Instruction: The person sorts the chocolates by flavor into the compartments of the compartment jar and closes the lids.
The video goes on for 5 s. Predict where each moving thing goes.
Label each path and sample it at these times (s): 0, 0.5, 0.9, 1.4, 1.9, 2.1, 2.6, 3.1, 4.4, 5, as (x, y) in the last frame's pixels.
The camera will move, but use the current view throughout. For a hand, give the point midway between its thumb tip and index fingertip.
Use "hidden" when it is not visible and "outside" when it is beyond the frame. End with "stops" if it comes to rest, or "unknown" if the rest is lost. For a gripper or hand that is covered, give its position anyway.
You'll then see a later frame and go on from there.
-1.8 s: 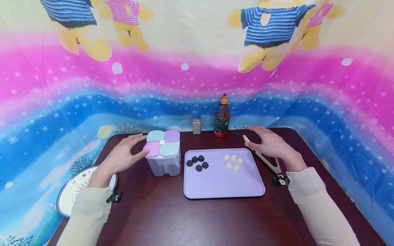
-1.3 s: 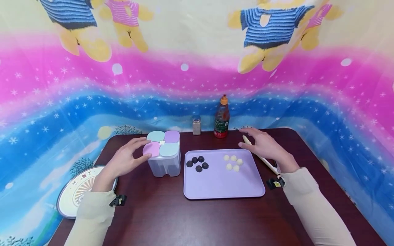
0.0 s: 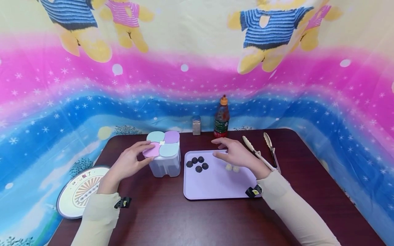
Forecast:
left hand: (155, 152) (155, 152) (155, 152) (155, 152) (156, 151) (156, 151) (157, 151) (157, 151) (164, 151) (163, 150)
right hand: (214, 148) (203, 149) (194, 151) (183, 151) (178, 153) (176, 153) (175, 153) (175, 153) (176, 151) (181, 149)

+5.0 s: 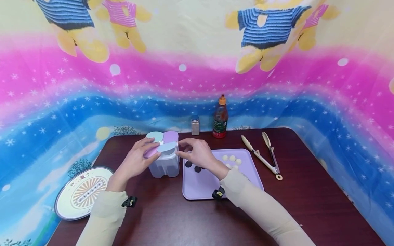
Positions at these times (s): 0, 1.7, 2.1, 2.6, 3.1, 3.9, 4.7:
right hand: (179, 149) (233, 142) (245, 141) (258, 146) (266, 151) (269, 161) (270, 160)

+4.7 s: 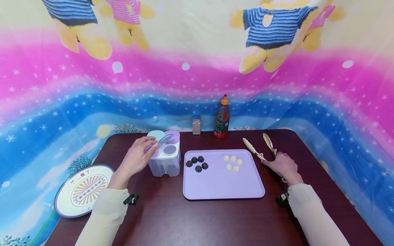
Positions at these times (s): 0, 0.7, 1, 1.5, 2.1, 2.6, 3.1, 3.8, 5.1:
cream-tipped metal tongs: (266, 154) (266, 153) (266, 153) (264, 151) (257, 150) (246, 153) (235, 159) (227, 169) (224, 169)
right hand: (272, 161) (273, 158) (273, 157) (271, 152) (264, 152) (252, 156) (243, 162) (236, 171) (235, 171)

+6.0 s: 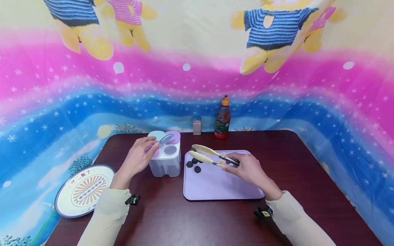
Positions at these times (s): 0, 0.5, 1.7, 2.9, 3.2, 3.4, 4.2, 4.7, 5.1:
cream-tipped metal tongs: (217, 159) (209, 156) (199, 153) (219, 159) stops
dark chocolate piece: (194, 150) (185, 146) hidden hidden hidden hidden hidden hidden hidden
right hand: (226, 164) (218, 159) (208, 157) (227, 161) (227, 164) stops

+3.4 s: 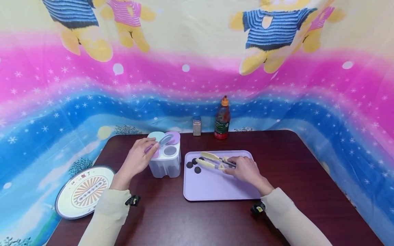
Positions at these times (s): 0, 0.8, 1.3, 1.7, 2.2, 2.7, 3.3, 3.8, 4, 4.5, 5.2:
cream-tipped metal tongs: (219, 163) (218, 164) (219, 164) (219, 161) (214, 157) (206, 154) (196, 154) (196, 154) (199, 153) (212, 159) (218, 171)
dark chocolate piece: (201, 159) (201, 159) (202, 159) (199, 155) (192, 148) (183, 145) (172, 146) hidden hidden hidden hidden
right hand: (227, 166) (227, 167) (228, 167) (227, 165) (222, 161) (216, 158) (205, 158) (205, 158) (209, 158) (221, 163) (226, 174)

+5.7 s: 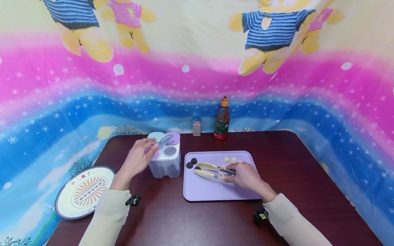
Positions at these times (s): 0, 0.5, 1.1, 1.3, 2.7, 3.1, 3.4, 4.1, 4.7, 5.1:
cream-tipped metal tongs: (217, 173) (217, 172) (216, 167) (214, 164) (195, 153) (197, 152) (202, 151) (212, 157) (211, 161) (211, 162)
dark chocolate piece: (198, 168) (197, 168) (193, 161) (191, 157) (171, 146) hidden hidden hidden hidden hidden
right hand: (226, 175) (226, 174) (224, 171) (223, 167) (205, 156) (207, 156) (212, 155) (219, 160) (220, 163) (221, 165)

